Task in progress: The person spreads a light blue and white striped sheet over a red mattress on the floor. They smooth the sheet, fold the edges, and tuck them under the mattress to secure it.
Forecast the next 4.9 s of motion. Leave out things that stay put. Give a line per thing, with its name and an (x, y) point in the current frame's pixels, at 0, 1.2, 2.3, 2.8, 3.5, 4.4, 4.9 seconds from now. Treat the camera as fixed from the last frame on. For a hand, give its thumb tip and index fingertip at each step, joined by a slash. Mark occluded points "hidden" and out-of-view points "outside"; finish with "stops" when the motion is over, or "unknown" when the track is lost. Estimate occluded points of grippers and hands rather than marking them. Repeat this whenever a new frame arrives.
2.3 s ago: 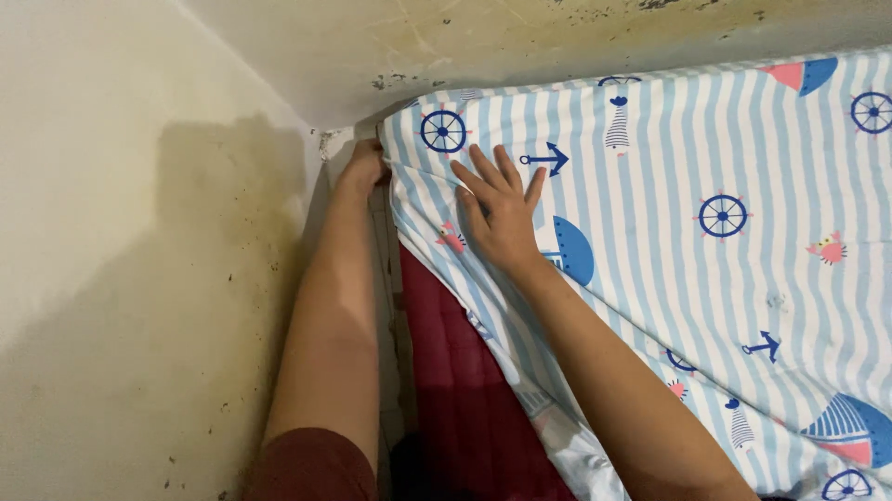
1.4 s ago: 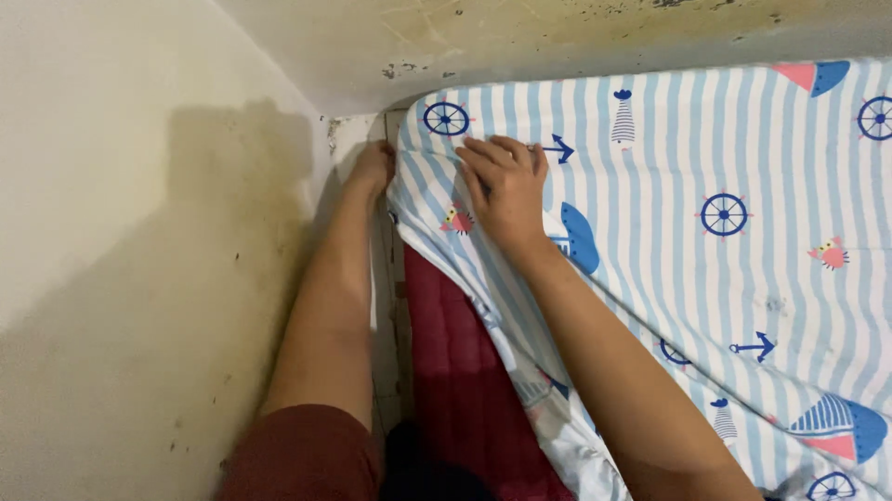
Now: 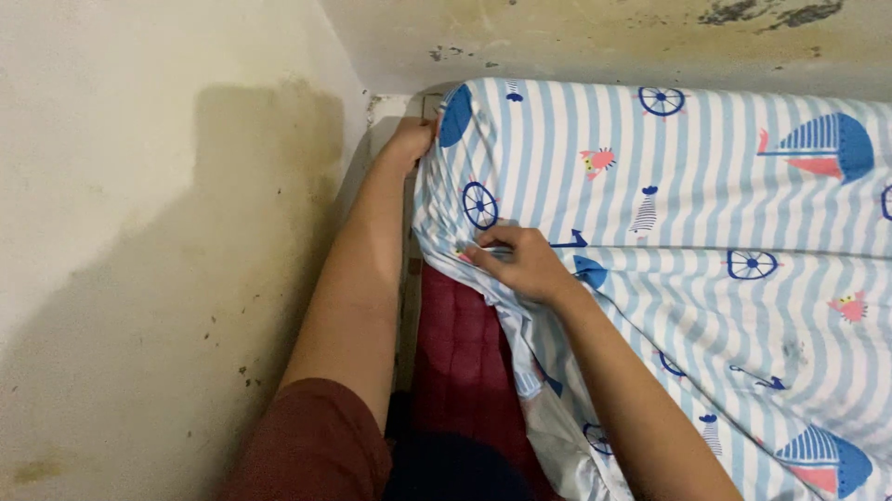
blue and white striped nautical sheet: (683, 278) (697, 275) (672, 257) (643, 239) (705, 286) (779, 384) (759, 275)
red mattress: (463, 355) (455, 363) (439, 343) (423, 326) (464, 375) stops
left hand: (452, 120)/(444, 127) (424, 160)/(428, 163) (425, 160)/(419, 171) (418, 131)/(415, 145) (433, 208)/(435, 202) (441, 296)/(420, 289) outside
right hand: (466, 251)/(475, 245) (447, 181)/(441, 151) (438, 105)/(453, 91) (423, 69)/(454, 78) (492, 111)/(485, 110) (505, 397)/(502, 342) outside

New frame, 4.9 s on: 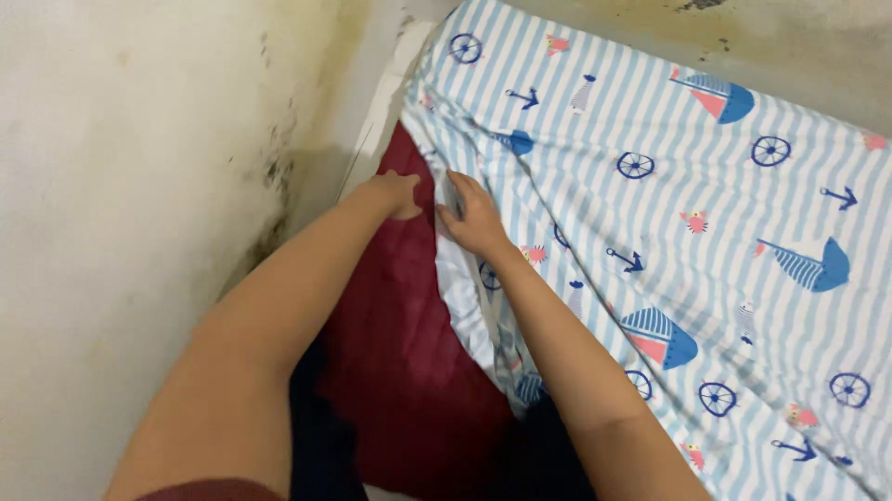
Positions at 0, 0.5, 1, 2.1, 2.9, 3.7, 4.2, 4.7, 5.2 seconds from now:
blue and white striped nautical sheet: (683, 237) (683, 237) (683, 237) (683, 237) (635, 449) outside (456, 276) (461, 143) (460, 139)
left hand: (424, 210)/(415, 185) (433, 312)/(396, 246) (403, 293)/(373, 233) (415, 305)/(383, 261) (441, 462)/(442, 447) outside (292, 291)/(285, 296) (326, 195)/(326, 199) (329, 189)/(326, 194)
right hand: (439, 209)/(446, 171) (420, 329)/(436, 261) (390, 304)/(408, 248) (391, 323)/(414, 275) (459, 440)/(454, 407) outside (296, 379)/(287, 361) (341, 250)/(342, 242) (345, 244)/(336, 238)

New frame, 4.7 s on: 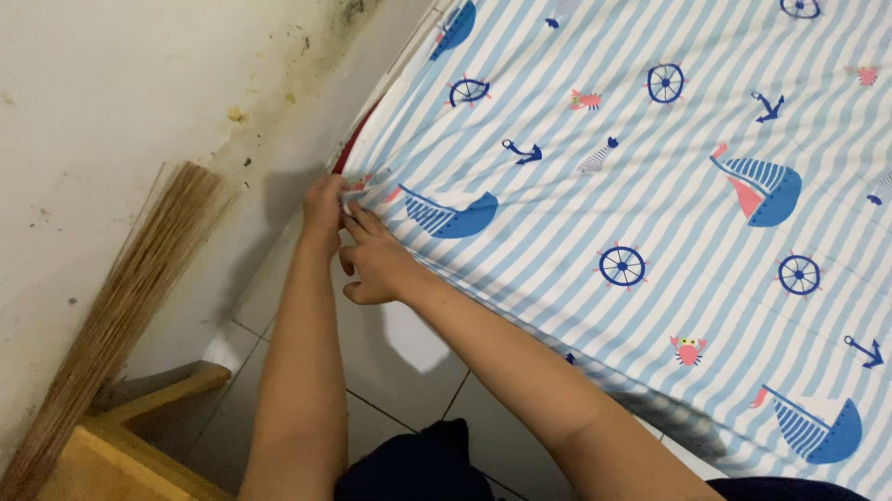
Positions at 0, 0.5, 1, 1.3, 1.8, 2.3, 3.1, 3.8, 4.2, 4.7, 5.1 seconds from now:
blue and white striped nautical sheet: (648, 181) (627, 174) (605, 169) (600, 177) (594, 174) (591, 168) (590, 190) (618, 213) (618, 204) (603, 212) (600, 226)
left hand: (348, 182)/(345, 189) (351, 174)/(342, 181) (348, 179)/(328, 171) (344, 165)/(344, 189) (345, 183)/(360, 184) (355, 181)/(367, 187) (370, 174)/(360, 190) (376, 179)/(381, 183) (378, 186)/(382, 186) (398, 197)/(378, 175) (385, 193)/(367, 181)
right hand: (349, 289)/(352, 274) (358, 280)/(346, 265) (404, 239)/(389, 242) (384, 249)/(377, 259) (401, 238)/(388, 238) (397, 234)/(372, 251) (400, 233)/(374, 270) (413, 243)/(390, 253) (456, 261)/(445, 248) (497, 290)/(493, 282) (491, 275)/(481, 269)

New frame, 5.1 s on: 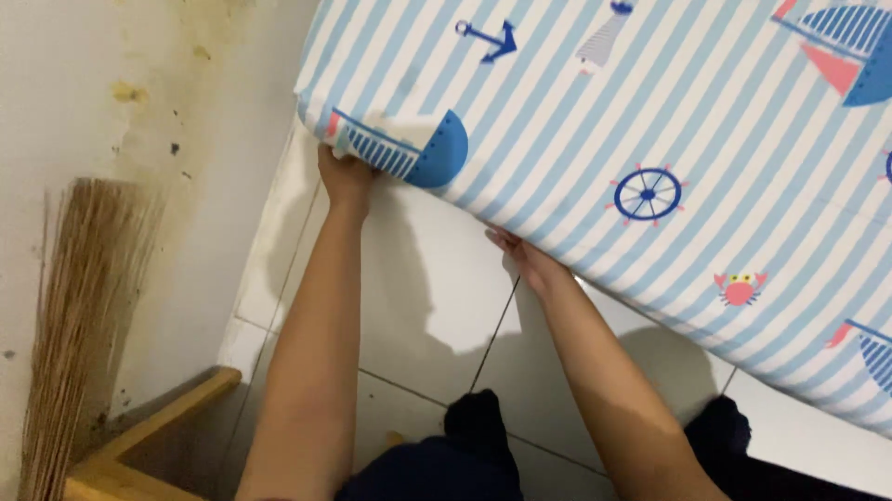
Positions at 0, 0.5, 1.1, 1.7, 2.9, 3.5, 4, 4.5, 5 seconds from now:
blue and white striped nautical sheet: (634, 132) (640, 132) (630, 145) (632, 151) outside outside outside outside outside
left hand: (368, 142)/(346, 131) (358, 153)/(366, 153) (361, 160)/(367, 163) (420, 187)/(413, 185) (774, 458)/(807, 424) outside/(836, 388) (870, 407)/(836, 396) (827, 380)/(807, 374) (828, 391)/(805, 393)
right hand: (503, 215)/(494, 207) (494, 218)/(488, 215) (489, 223)/(476, 226) (493, 232)/(475, 245) (837, 420)/(767, 391) outside outside outside outside

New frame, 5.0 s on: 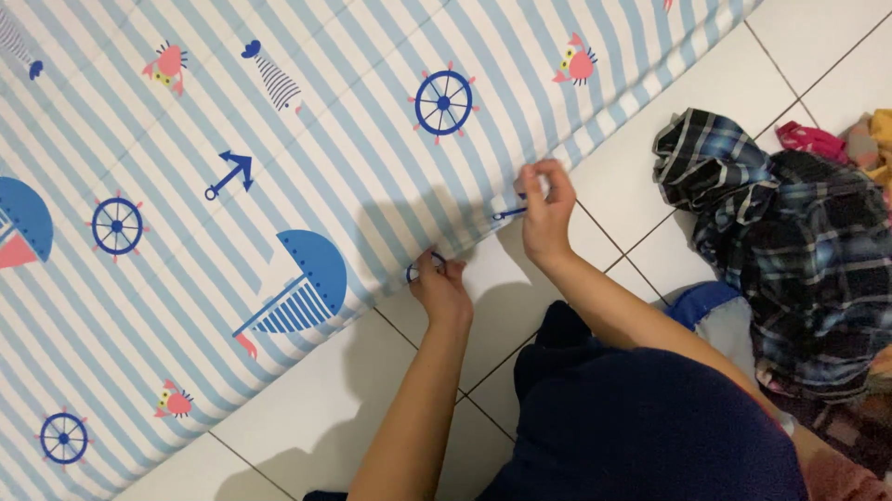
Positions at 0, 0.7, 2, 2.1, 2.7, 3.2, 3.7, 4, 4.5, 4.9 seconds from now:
blue and white striped nautical sheet: (258, 167) (209, 224) (210, 218) (216, 217) (231, 211) (211, 154) stops
left hand: (429, 245)/(429, 257) (380, 261)/(396, 248) (344, 260)/(359, 231) (348, 261)/(363, 232) (363, 259)/(366, 246) (530, 261)/(531, 245) (459, 234)/(466, 182) (495, 250)/(508, 225) (504, 235)/(494, 156) unknown
right hand: (529, 167)/(530, 177) (510, 171)/(511, 173) (521, 158)/(511, 145) (522, 157)/(511, 146) (544, 142)/(529, 140) (587, 130)/(618, 119) (506, 132)/(504, 74) (506, 135)/(513, 79) (537, 157)/(550, 75) unknown

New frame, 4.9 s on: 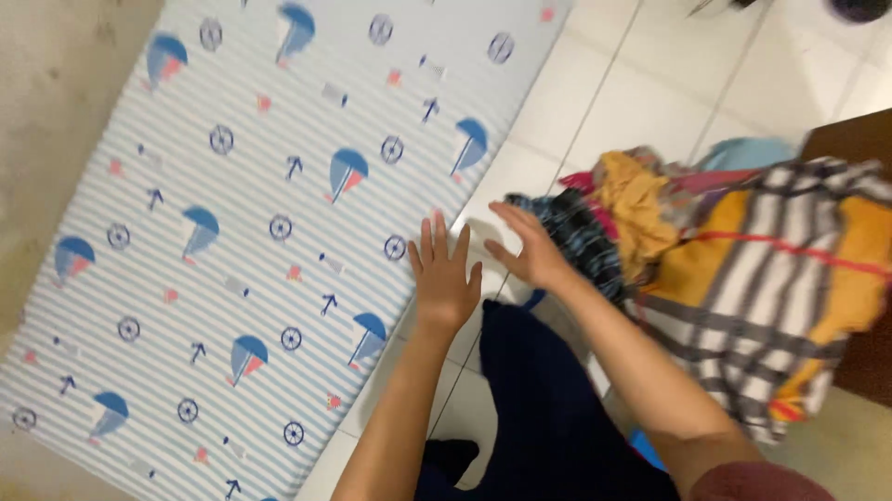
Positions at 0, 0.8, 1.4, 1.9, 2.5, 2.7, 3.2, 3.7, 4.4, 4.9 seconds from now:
blue and white striped nautical sheet: (265, 237) (265, 237) (265, 237) (265, 237) (265, 237) (265, 237) (265, 237) (265, 237) (478, 126) (489, 116)
left hand: (478, 263)/(465, 224) (616, 95)/outside outside outside outside outside outside (632, 23)/(603, 36) (539, 95)/(529, 107) (531, 91)/(524, 100)
right hand: (487, 249)/(491, 209) (663, 41)/outside outside outside outside outside outside outside (570, 56)/(559, 55) (565, 48)/(564, 41)

